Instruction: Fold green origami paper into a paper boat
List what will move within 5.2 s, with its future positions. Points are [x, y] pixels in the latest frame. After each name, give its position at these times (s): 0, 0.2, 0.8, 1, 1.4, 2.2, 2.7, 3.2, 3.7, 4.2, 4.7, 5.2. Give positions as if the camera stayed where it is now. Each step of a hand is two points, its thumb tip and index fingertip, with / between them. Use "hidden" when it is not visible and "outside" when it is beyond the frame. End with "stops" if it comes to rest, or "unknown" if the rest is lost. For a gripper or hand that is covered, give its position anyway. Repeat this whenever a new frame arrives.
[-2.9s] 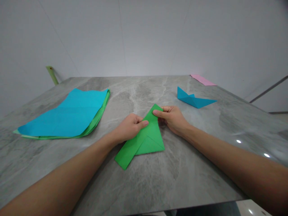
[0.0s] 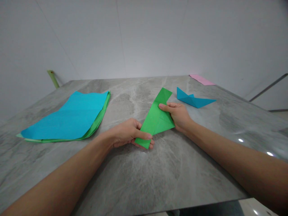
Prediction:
folded green origami paper: [158, 118] [150, 131] [147, 146] [148, 141] [151, 119] [145, 116] [148, 116] [151, 112] [153, 127] [159, 120] [160, 119] [159, 115]
left hand: [157, 139]/[153, 142] [156, 123]/[152, 130] [157, 135]/[154, 139] [153, 129]/[149, 136] [152, 116]/[156, 113] [148, 122]/[151, 113] [145, 116]/[145, 120] [146, 119]/[143, 127] [151, 117]/[151, 121] [151, 126]/[153, 109] [151, 128]/[151, 108] [150, 124]/[151, 107]
right hand: [157, 106]/[159, 108] [150, 114]/[153, 116] [153, 112]/[154, 114] [163, 100]/[164, 104] [146, 123]/[144, 111] [151, 122]/[143, 113] [151, 116]/[147, 120] [158, 110]/[154, 111] [155, 108]/[155, 124] [158, 107]/[158, 110] [155, 111]/[153, 113] [158, 112]/[153, 114]

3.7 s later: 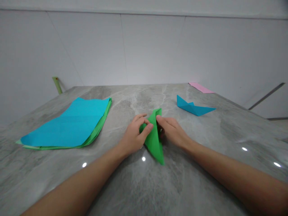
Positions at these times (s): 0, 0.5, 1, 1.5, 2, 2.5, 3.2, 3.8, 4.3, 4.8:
folded green origami paper: [153, 136] [160, 128] [160, 127] [159, 124] [158, 117] [156, 117] [153, 135] [151, 139] [150, 142] [148, 124]
left hand: [152, 125]/[152, 129] [152, 134]/[154, 117] [152, 136]/[152, 115] [150, 133]/[152, 115] [143, 123]/[150, 115] [141, 119]/[145, 114] [148, 127]/[154, 119] [151, 125]/[149, 127] [150, 124]/[153, 124] [143, 119]/[145, 122]
right hand: [155, 116]/[156, 132] [159, 115]/[158, 118] [155, 120]/[154, 121] [159, 121]/[154, 122] [168, 114]/[159, 124] [166, 121]/[159, 112] [159, 123]/[152, 119] [158, 130]/[151, 130] [155, 134]/[154, 136] [165, 128]/[155, 115]

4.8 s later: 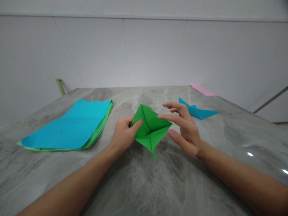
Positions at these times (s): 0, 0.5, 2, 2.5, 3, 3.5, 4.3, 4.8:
folded green origami paper: [150, 127] [153, 132] [157, 148] [158, 141] [160, 145] [156, 134] [153, 128] [151, 132]
left hand: [145, 122]/[147, 125] [152, 128]/[146, 118] [152, 136]/[154, 140] [151, 132]/[155, 125] [153, 135]/[155, 133] [150, 121]/[151, 127] [152, 124]/[151, 123] [148, 123]/[145, 110]
right hand: [168, 132]/[157, 118] [159, 123]/[158, 126] [155, 133]/[155, 135] [163, 117]/[160, 128] [157, 122]/[165, 135] [157, 122]/[160, 126] [159, 120]/[158, 120] [161, 120]/[162, 130]

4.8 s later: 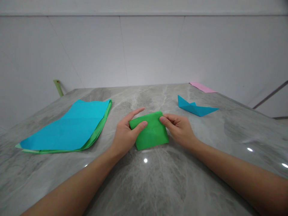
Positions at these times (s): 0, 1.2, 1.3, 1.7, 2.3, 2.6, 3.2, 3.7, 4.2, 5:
folded green origami paper: [150, 131] [155, 138] [155, 136] [146, 150] [155, 137] [155, 138] [152, 140] stops
left hand: [147, 122]/[144, 109] [148, 123]/[149, 116] [149, 122]/[148, 115] [156, 131]/[157, 125] [150, 125]/[151, 117] [150, 126]/[152, 118] [146, 130]/[146, 123] [147, 135]/[146, 136] [149, 132]/[147, 137] [150, 134]/[150, 137]
right hand: [160, 118]/[161, 128] [161, 118]/[160, 128] [161, 119]/[155, 123] [154, 130]/[155, 136] [159, 118]/[156, 116] [159, 118]/[156, 115] [151, 136]/[150, 128] [154, 133]/[156, 135] stops

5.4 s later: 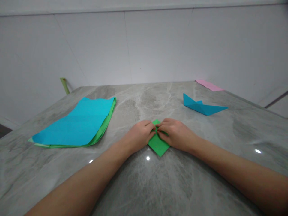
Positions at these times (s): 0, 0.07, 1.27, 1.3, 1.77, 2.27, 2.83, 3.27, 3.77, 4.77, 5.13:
left hand: [155, 132]/[156, 131] [155, 131]/[157, 128] [151, 134]/[160, 128] [151, 134]/[160, 128] [153, 132]/[159, 128] [152, 137]/[158, 126] [152, 136]/[157, 125] [152, 135]/[157, 125] [152, 135]/[158, 126] [153, 137]/[160, 128] [171, 154]/[167, 133]
right hand: [158, 132]/[159, 136] [158, 132]/[159, 138] [159, 128]/[151, 125] [160, 128]/[152, 124] [161, 127]/[154, 122] [159, 128]/[154, 122] [160, 128]/[155, 126] [166, 134]/[161, 128] [176, 141]/[165, 134] [179, 153]/[162, 138] [173, 141]/[161, 138]

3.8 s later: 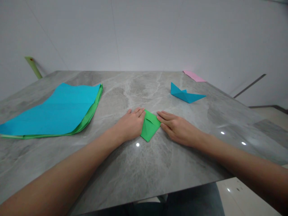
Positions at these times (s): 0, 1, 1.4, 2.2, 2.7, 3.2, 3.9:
folded green origami paper: [148, 124] [147, 124] [145, 122] [146, 123] [141, 116] [141, 116] [141, 104]
left hand: [140, 121]/[146, 113] [141, 123]/[148, 115] [156, 136]/[154, 119] [152, 131]/[147, 114] [148, 127]/[140, 106] [149, 126]/[144, 111] [124, 97]/[129, 103]
right hand: [161, 125]/[152, 120] [163, 135]/[149, 123] [158, 125]/[148, 123] [149, 111]/[149, 106] [147, 122]/[139, 115] [151, 112]/[147, 103] [153, 103]/[148, 98]

